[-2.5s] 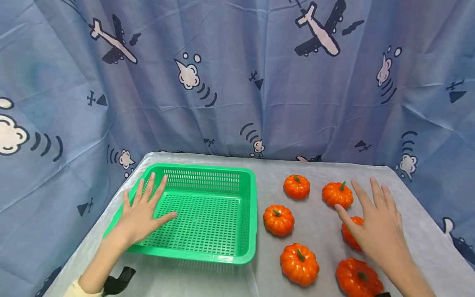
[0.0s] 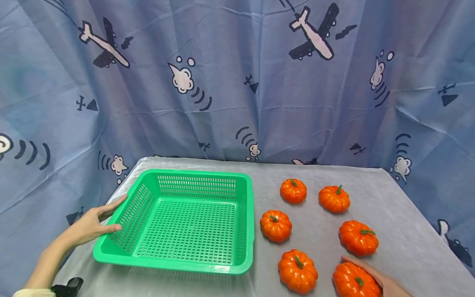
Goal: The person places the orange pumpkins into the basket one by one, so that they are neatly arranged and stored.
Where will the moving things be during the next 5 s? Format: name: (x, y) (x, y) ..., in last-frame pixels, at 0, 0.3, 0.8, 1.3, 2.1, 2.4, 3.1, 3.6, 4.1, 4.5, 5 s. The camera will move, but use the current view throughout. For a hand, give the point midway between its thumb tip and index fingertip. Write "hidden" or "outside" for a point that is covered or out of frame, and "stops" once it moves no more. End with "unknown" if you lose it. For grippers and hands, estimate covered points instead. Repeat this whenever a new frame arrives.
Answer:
orange toy pumpkin: (356, 281) (360, 268) (348, 221) (310, 192) (263, 171) (241, 162) (200, 153) (169, 155) (165, 166) (160, 176) (157, 193)
right hand: (354, 275) (359, 262) (350, 216) (311, 188) (265, 169) (243, 162) (202, 155) (173, 155) (167, 165) (163, 177) (162, 194)

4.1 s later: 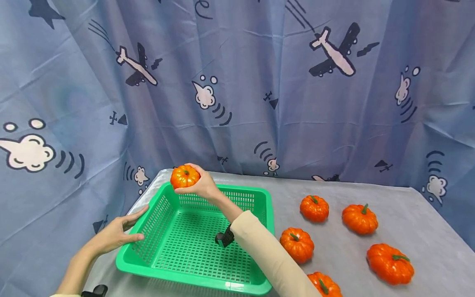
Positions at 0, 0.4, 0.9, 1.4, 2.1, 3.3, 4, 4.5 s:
orange toy pumpkin: (186, 178) (180, 188) (177, 205) (176, 215) (177, 215) (182, 216) stops
right hand: (187, 178) (183, 189) (181, 206) (181, 214) (185, 216) (188, 182) (310, 213) (349, 259)

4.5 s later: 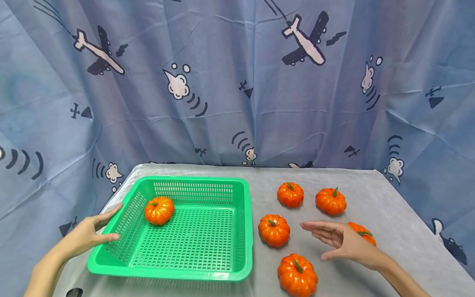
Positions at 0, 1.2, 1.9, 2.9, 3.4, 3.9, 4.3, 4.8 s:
orange toy pumpkin: (298, 275) (298, 275) (290, 260) (246, 182) (215, 159) (172, 147) (150, 164) (147, 194)
right hand: (320, 237) (300, 262) (298, 256) (255, 179) (225, 157) (183, 145) (161, 162) (158, 193)

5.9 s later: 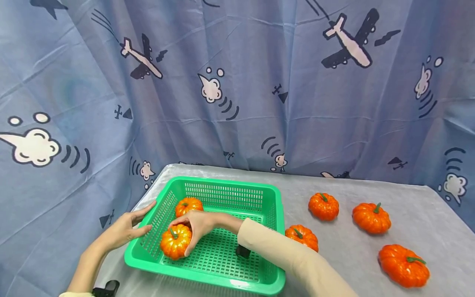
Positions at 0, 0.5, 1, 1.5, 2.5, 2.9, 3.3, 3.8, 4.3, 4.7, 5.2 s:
orange toy pumpkin: (177, 241) (175, 246) (174, 246) stops
right hand: (185, 241) (184, 245) (182, 244) (180, 247) (179, 232) (203, 206) (259, 202) (323, 208) (395, 229) (451, 249) (459, 269)

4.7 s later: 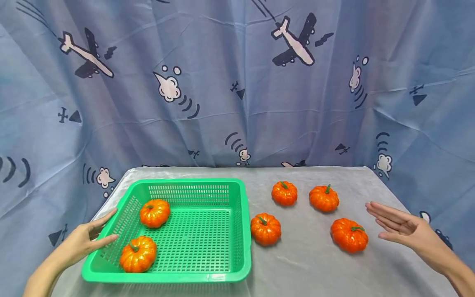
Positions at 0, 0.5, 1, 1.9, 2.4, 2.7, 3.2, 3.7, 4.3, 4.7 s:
orange toy pumpkin: (349, 235) (349, 235) (349, 235) (350, 237) (348, 219) (340, 218) (324, 213) (304, 196) (258, 179) (244, 176)
left hand: (127, 222) (126, 222) (127, 224) (121, 231) (124, 227) stops
right hand: (379, 215) (387, 230) (370, 232) (363, 234) (356, 215) (349, 213) (333, 209) (310, 194) (265, 177) (251, 173)

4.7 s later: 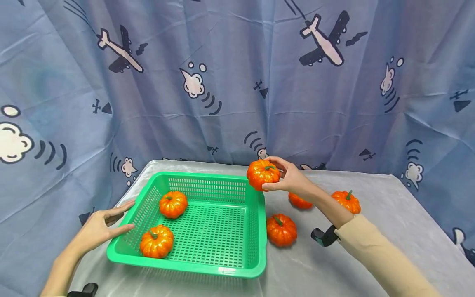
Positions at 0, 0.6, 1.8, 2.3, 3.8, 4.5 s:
orange toy pumpkin: (263, 175) (247, 172) (229, 171) (222, 167) (198, 156) (194, 161)
right hand: (270, 173) (254, 171) (236, 171) (229, 167) (206, 155) (203, 159)

